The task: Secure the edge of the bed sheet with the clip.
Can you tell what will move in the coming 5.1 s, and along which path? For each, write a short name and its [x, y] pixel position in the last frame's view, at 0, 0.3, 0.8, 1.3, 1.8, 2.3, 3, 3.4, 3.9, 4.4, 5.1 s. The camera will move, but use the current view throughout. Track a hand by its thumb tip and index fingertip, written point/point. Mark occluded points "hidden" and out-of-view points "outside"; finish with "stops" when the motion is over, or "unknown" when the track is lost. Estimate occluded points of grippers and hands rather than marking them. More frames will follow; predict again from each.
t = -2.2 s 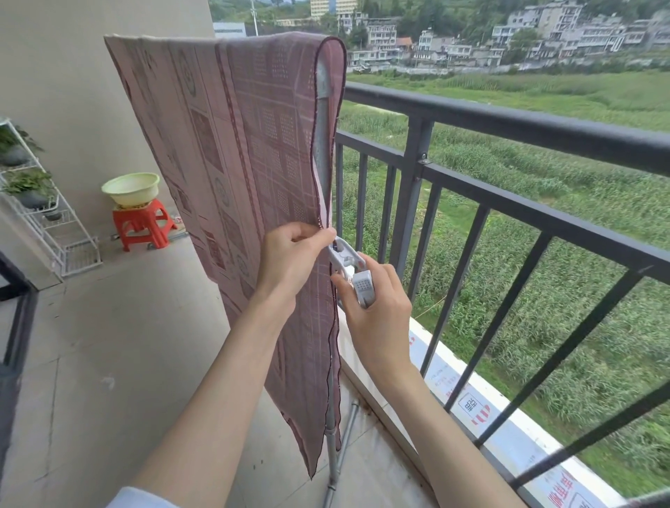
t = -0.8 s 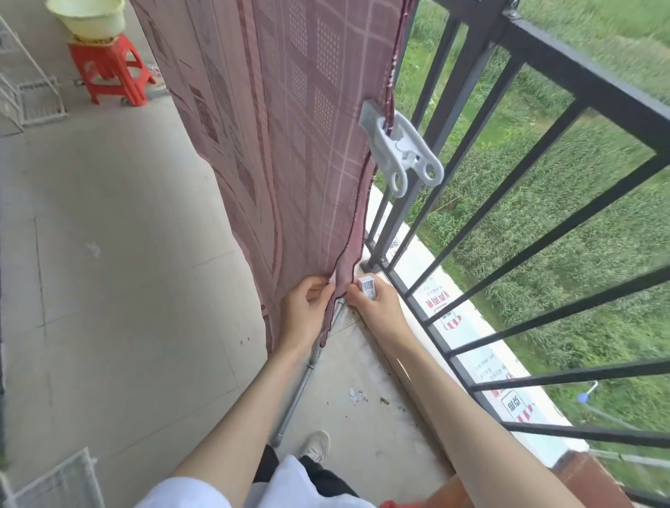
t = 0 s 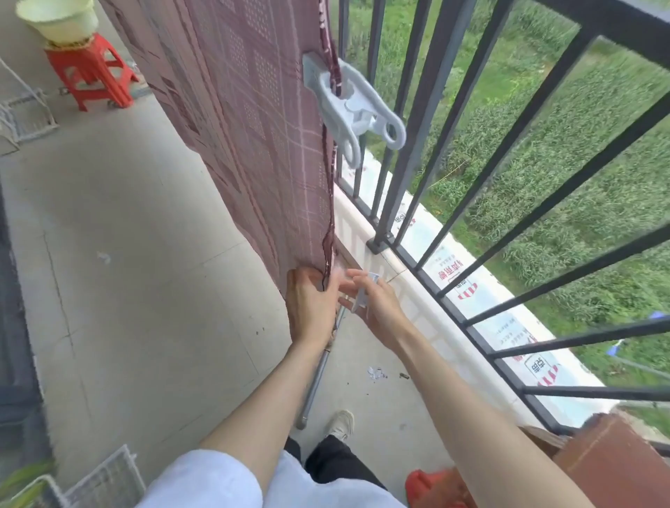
pink patterned bed sheet: [251, 115] [251, 132] [251, 128] [253, 138] [242, 125] [282, 8] stops
light gray plastic clip: [364, 293] [370, 309] [341, 312] [335, 305] [332, 297] [332, 298] [332, 298] [332, 298] [332, 298] [332, 298] hidden
light gray plastic clip: hidden hidden hidden hidden hidden hidden outside outside outside [177, 408] outside
light gray plastic clip: hidden hidden hidden hidden hidden hidden outside outside outside [214, 452] outside
left hand: [336, 268]/[322, 280] [325, 268]/[320, 284] [323, 269]/[323, 289] [320, 276]/[321, 291] [322, 276]/[315, 289] [322, 332]/[329, 320] outside outside outside [191, 416]/[190, 398] outside
right hand: [354, 280]/[343, 273] [354, 295]/[355, 309] [345, 311]/[334, 314] [342, 308]/[331, 317] [340, 296]/[328, 302] [366, 343]/[371, 334] outside outside outside [215, 445]/[227, 437] outside

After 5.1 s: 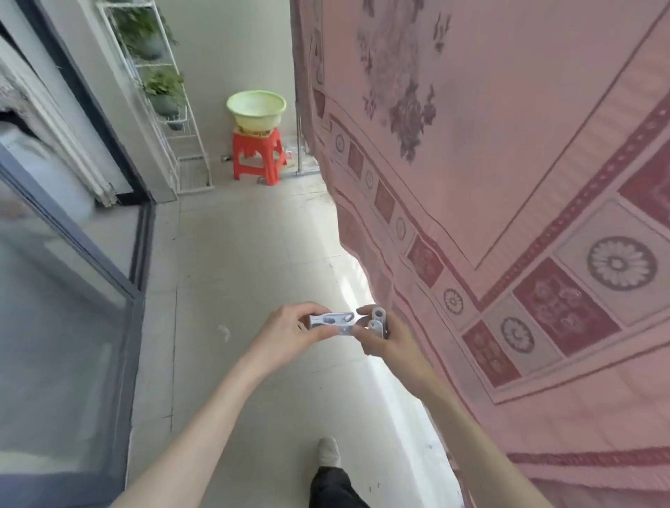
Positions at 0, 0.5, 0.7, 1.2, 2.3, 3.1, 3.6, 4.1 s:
pink patterned bed sheet: [502, 199] [502, 199] [502, 199] [502, 199] [502, 199] outside outside outside
light gray plastic clip: [332, 322] [252, 160] [222, 131] [213, 68] [269, 24] [289, 14] stops
light gray plastic clip: [378, 322] [276, 146] [237, 122] [222, 59] [268, 17] [286, 5] [280, 3] [280, 1]
left hand: [340, 327]/[339, 323] [243, 165]/[244, 158] [214, 126]/[214, 120] [216, 66]/[218, 70] [255, 17]/[258, 17] [300, 5]/[305, 5] outside outside
right hand: [352, 329]/[354, 319] [265, 165]/[265, 166] [227, 138]/[236, 146] [216, 73]/[218, 79] [266, 24]/[267, 29] [285, 12]/[290, 11] [281, 11]/[286, 8] [281, 7]/[286, 5]

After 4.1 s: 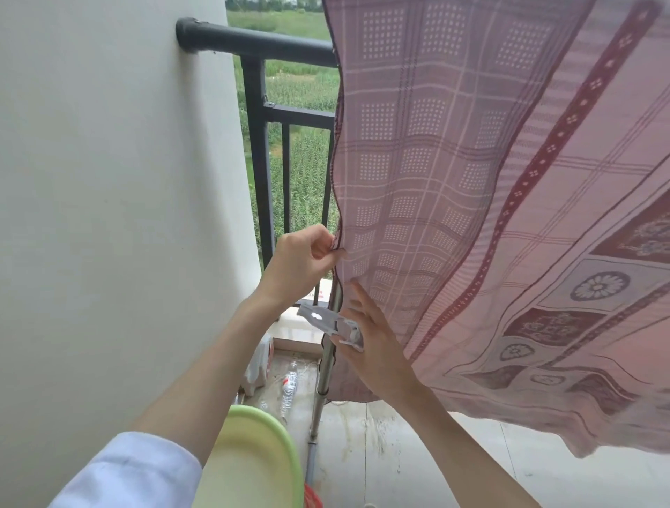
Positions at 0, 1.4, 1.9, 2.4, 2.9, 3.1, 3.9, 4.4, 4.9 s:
pink patterned bed sheet: [502, 220] [513, 224] [493, 242] [438, 295] [422, 306] [418, 295] [423, 312] [426, 304] [419, 291]
light gray plastic clip: [322, 318] [338, 281] [336, 272] stops
light gray plastic clip: [351, 333] [347, 339] [348, 344] [345, 365] [345, 364] [357, 397] [334, 368] [337, 374] [326, 387]
left hand: [344, 251]/[335, 251] [347, 234]/[347, 242] [319, 257]/[327, 258] [315, 355]/[322, 338] [311, 350]/[316, 352] [310, 352]/[316, 355] [308, 361]/[320, 343] [318, 344]/[322, 332] [315, 343]/[311, 340]
right hand: [331, 336]/[334, 316] [333, 308]/[325, 307] [344, 315]/[326, 314] [330, 361]/[337, 354] [332, 364]/[333, 365] [339, 401]/[341, 403] [320, 374]/[314, 359] [319, 373]/[319, 373] [320, 363]/[314, 375]

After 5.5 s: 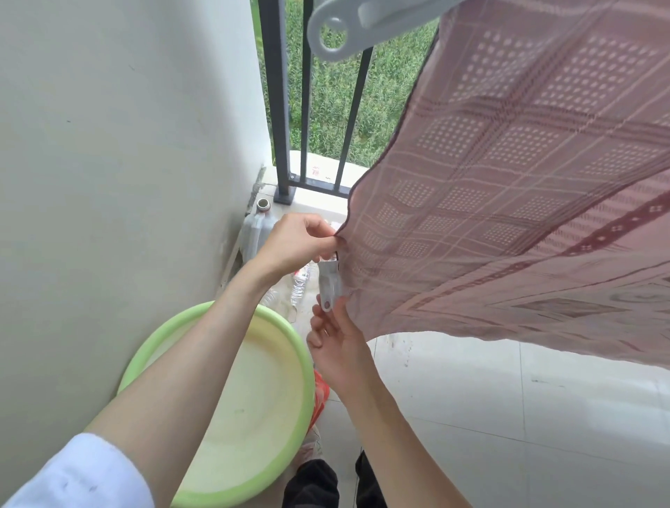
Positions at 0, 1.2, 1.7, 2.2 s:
pink patterned bed sheet: [513, 189] outside stops
left hand: [345, 242]/[337, 246] [378, 349]/[365, 316] outside unknown
right hand: [331, 298]/[317, 303] [464, 349]/[462, 322] outside unknown

